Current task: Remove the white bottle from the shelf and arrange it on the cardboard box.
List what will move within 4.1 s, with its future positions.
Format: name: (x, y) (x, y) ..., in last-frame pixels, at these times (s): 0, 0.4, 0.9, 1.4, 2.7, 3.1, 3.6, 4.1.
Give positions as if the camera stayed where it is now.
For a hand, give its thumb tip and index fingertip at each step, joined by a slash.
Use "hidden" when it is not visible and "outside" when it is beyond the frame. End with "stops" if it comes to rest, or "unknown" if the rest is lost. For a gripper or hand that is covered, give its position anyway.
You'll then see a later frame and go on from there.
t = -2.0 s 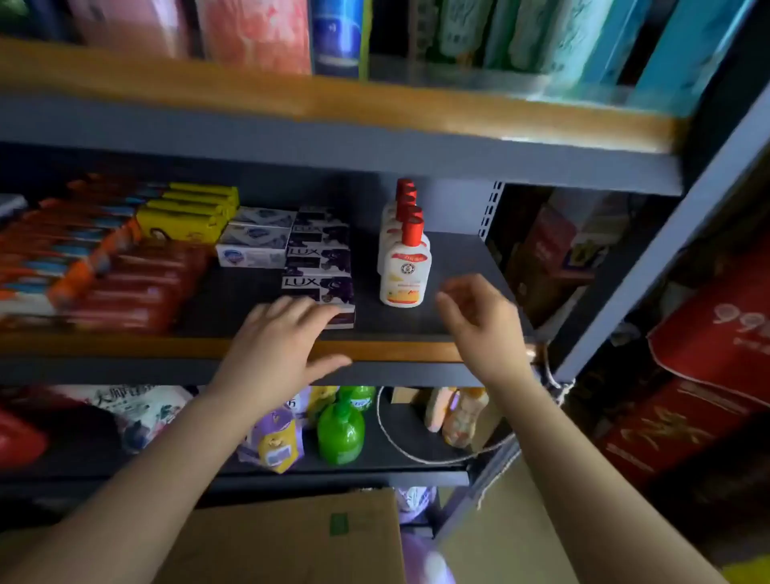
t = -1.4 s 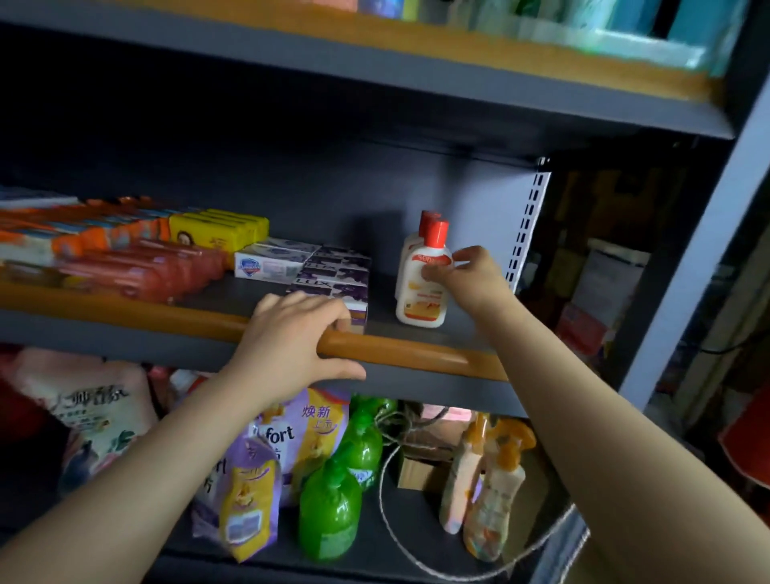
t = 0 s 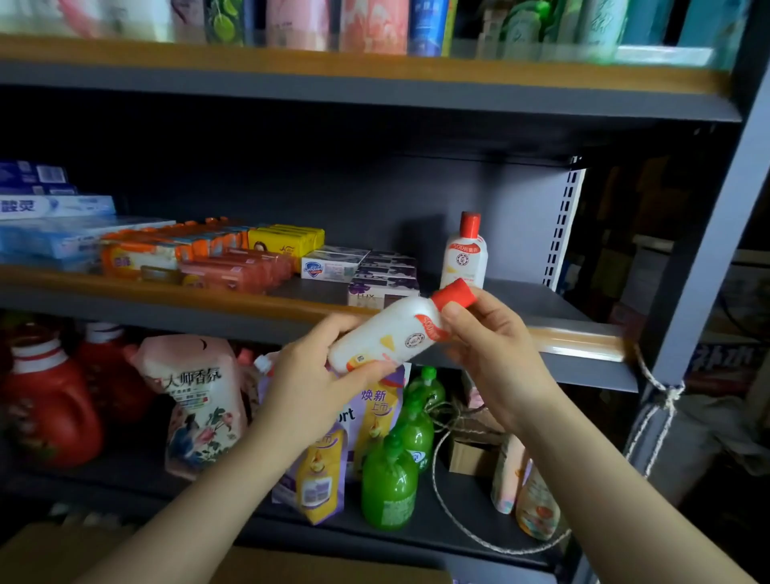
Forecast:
white bottle with red cap: (395, 331) (386, 384) (353, 420) (337, 447) outside stops
white bottle with red cap: (463, 256) (463, 256) (463, 256) (463, 256) (463, 256) (463, 256) (458, 268) (447, 299)
left hand: (396, 367)/(380, 332) (387, 395)/(384, 367) (370, 457)/(379, 382) (315, 392)/(403, 439) (348, 500)/(345, 475) (386, 377)/(379, 305) (386, 374)/(377, 301) (430, 347)/(416, 305)
right hand: (432, 310)/(426, 299) (408, 332)/(389, 315) (342, 377)/(360, 333) (363, 368)/(361, 406) (390, 392)/(379, 390) (466, 246)/(470, 242) (442, 261)/(457, 251) (456, 289)/(444, 277)

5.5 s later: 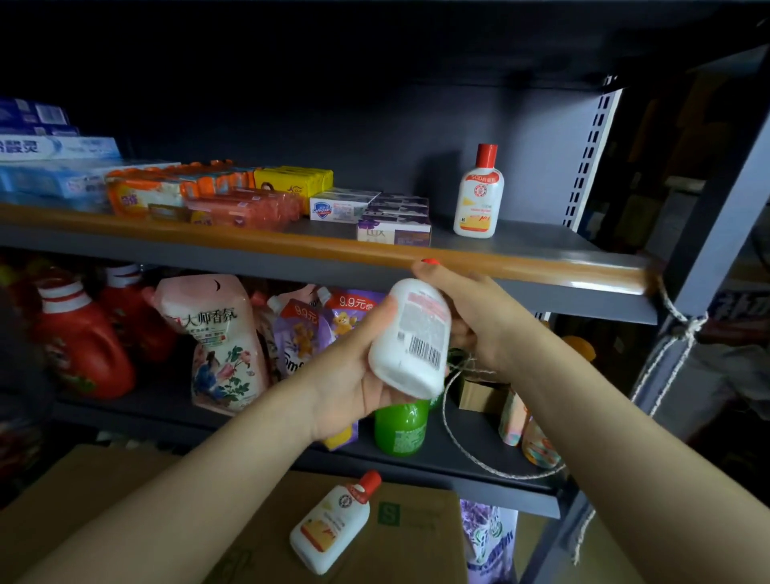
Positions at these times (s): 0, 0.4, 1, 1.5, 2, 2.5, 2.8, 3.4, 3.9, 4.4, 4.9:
white bottle with red cap: (332, 525) (332, 525) (338, 526) (355, 508) (366, 499) stops
white bottle with red cap: (413, 335) (416, 349) (408, 473) (410, 476) (399, 479) stops
white bottle with red cap: (479, 197) (479, 197) (479, 197) (479, 197) (479, 197) (479, 197) (477, 199) (489, 192) (508, 243) (477, 284) (421, 310)
left hand: (403, 296)/(441, 331) (426, 350)/(423, 364) (361, 526)/(336, 496) (362, 524)/(365, 481) (388, 439)/(383, 389) (415, 306)/(417, 224) (407, 315)/(401, 239) (411, 316)/(402, 243) (394, 307)/(399, 231) (421, 271)/(417, 246) (412, 320)/(438, 329)
right hand: (410, 267)/(429, 294) (405, 299)/(386, 321) (392, 459)/(399, 456) (405, 484)/(402, 449) (423, 369)/(424, 371) (482, 184)/(504, 169) (467, 180)/(495, 167) (477, 211)/(480, 172) (544, 199)/(506, 200) (491, 225)/(474, 236) (454, 242)/(436, 257)

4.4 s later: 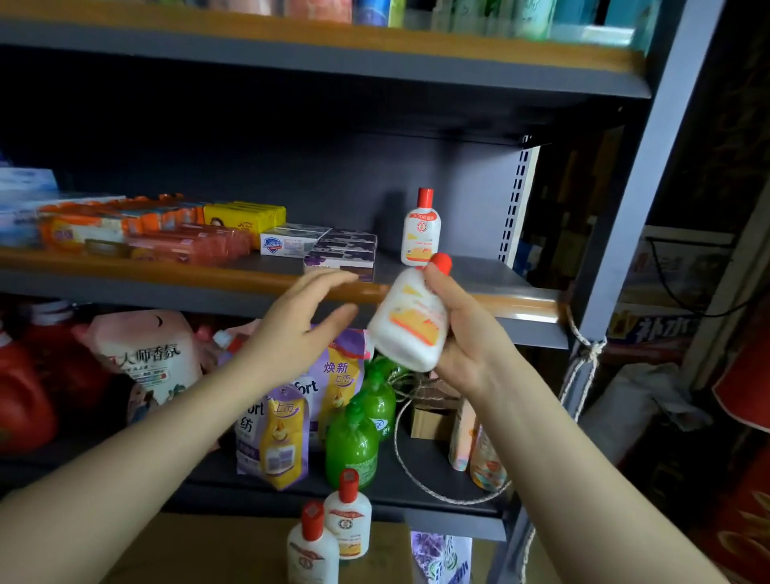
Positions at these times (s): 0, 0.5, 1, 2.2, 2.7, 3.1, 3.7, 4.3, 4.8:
white bottle with red cap: (411, 317) (360, 343) (333, 435) (318, 578) stops
white bottle with red cap: (421, 232) (421, 232) (421, 232) (421, 232) (420, 235) (402, 233) (348, 288) (340, 330) (324, 365)
left hand: (359, 306)/(358, 282) (347, 352)/(376, 360) (342, 492)/(334, 384) (337, 348)/(339, 277) (351, 330)/(346, 271) (349, 330)/(346, 271) (351, 320)/(336, 286) (331, 332)/(358, 350) (333, 376)/(312, 357)
right hand: (421, 264)/(406, 274) (387, 279)/(371, 294) (348, 407)/(359, 409) (424, 234)/(421, 233) (411, 220)/(433, 212) (395, 244)/(397, 231) (360, 296)/(359, 263) (354, 271)/(351, 288) (355, 313)/(349, 321)

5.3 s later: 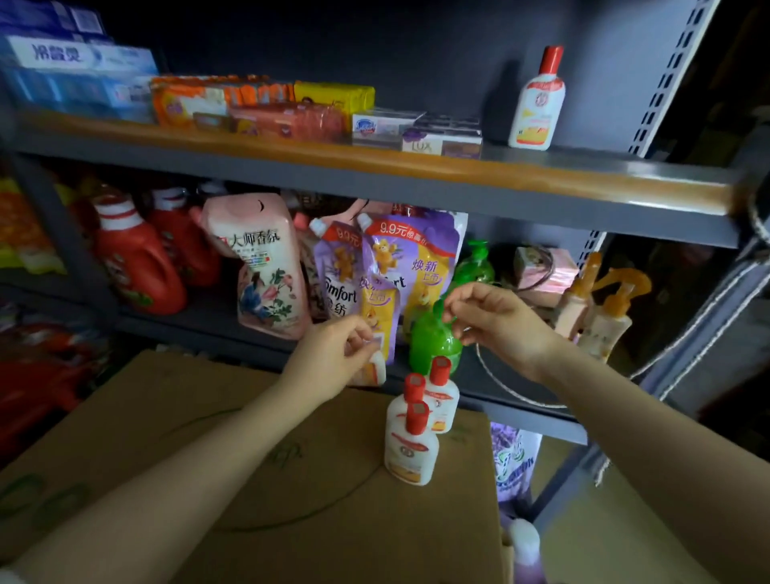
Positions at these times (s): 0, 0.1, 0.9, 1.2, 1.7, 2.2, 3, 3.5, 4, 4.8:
white bottle with red cap: (371, 368) (371, 368) (345, 369) (347, 369) (410, 430) (421, 462) hidden hidden hidden (423, 452)
white bottle with red cap: (538, 106) (538, 106) (538, 106) (538, 106) (538, 106) (538, 106) (538, 106) (533, 112) (548, 57) (448, 216)
left hand: (375, 344)/(368, 342) (368, 351)/(364, 344) (335, 377)/(333, 352) (360, 395)/(350, 333) (377, 415)/(378, 399) (395, 455)/(398, 412) (457, 218)/(451, 145) (462, 211)/(453, 158) (502, 163)/(474, 89) (447, 253)/(450, 238)
right hand: (450, 306)/(449, 306) (455, 315)/(451, 315) (410, 309)/(405, 311) (349, 393)/(342, 356) (406, 445)/(421, 410) (417, 474)/(440, 434) (557, 78)/(566, 70) (510, 104)/(524, 104) (556, 64)/(538, 49) (440, 182)/(424, 176)

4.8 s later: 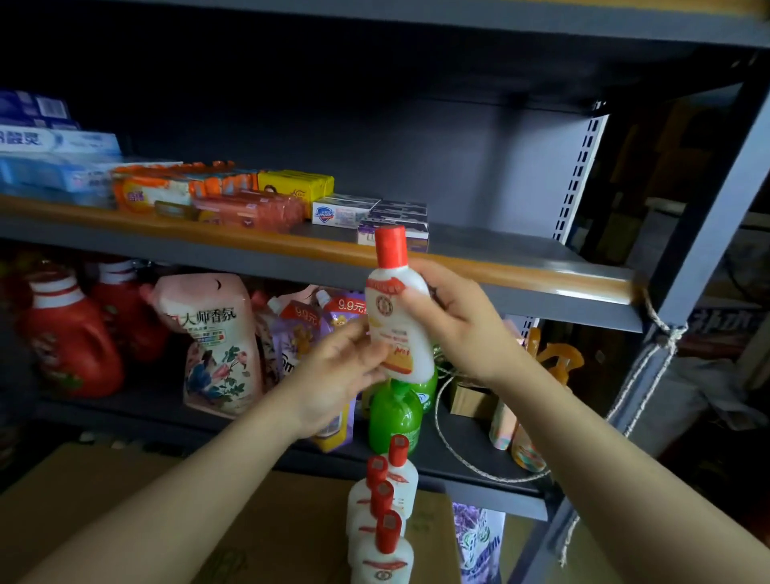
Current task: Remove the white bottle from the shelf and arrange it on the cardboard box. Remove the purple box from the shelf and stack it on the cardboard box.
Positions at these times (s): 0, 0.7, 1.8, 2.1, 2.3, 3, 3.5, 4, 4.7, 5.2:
white bottle with red cap: (398, 315) (362, 419) outside stops
purple and white LUX soap box: (392, 232) (392, 232) (392, 232) (392, 232) (390, 233) (404, 168) (383, 272) (363, 325) (356, 369) (330, 384)
left hand: (399, 348)/(402, 327) (366, 444)/(359, 402) (330, 352)/(336, 330) (329, 299)/(321, 227) (333, 294)/(327, 228) (358, 260)/(330, 208) (364, 288)/(356, 235) (344, 341)/(343, 293) (336, 362)/(338, 335) (308, 418)/(301, 352)
right hand: (390, 287)/(376, 279) (379, 377)/(370, 360) (375, 371)/(379, 369) (414, 217)/(412, 213) (390, 233)/(403, 234) (397, 216)/(422, 160) (391, 307)/(411, 238) (361, 342)/(366, 288) (386, 373)/(395, 314) (355, 404)/(356, 364)

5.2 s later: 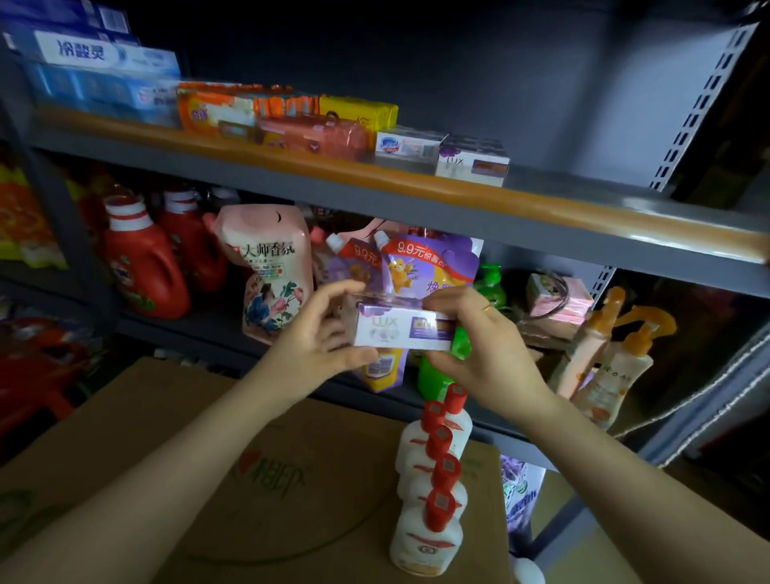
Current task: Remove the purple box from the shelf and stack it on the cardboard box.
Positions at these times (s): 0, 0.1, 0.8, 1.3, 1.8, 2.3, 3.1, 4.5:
purple and white LUX soap box: (403, 323) (380, 345) (362, 439) (364, 431) stops
purple and white LUX soap box: (472, 164) (472, 164) (472, 164) (472, 164) (469, 163) (487, 124) (487, 214) (386, 335)
left hand: (378, 355)/(369, 288) (369, 382)/(358, 312) (352, 469)/(359, 400) (400, 241)/(406, 153) (409, 251)/(418, 165) (415, 237)/(423, 158) (443, 241)/(446, 183) (362, 378)/(366, 296)
right hand: (423, 347)/(427, 306) (410, 364)/(405, 328) (421, 337)/(418, 321) (496, 143)/(494, 141) (478, 162)/(475, 163) (482, 167)/(504, 109) (491, 255)/(504, 202) (404, 364)/(395, 294)

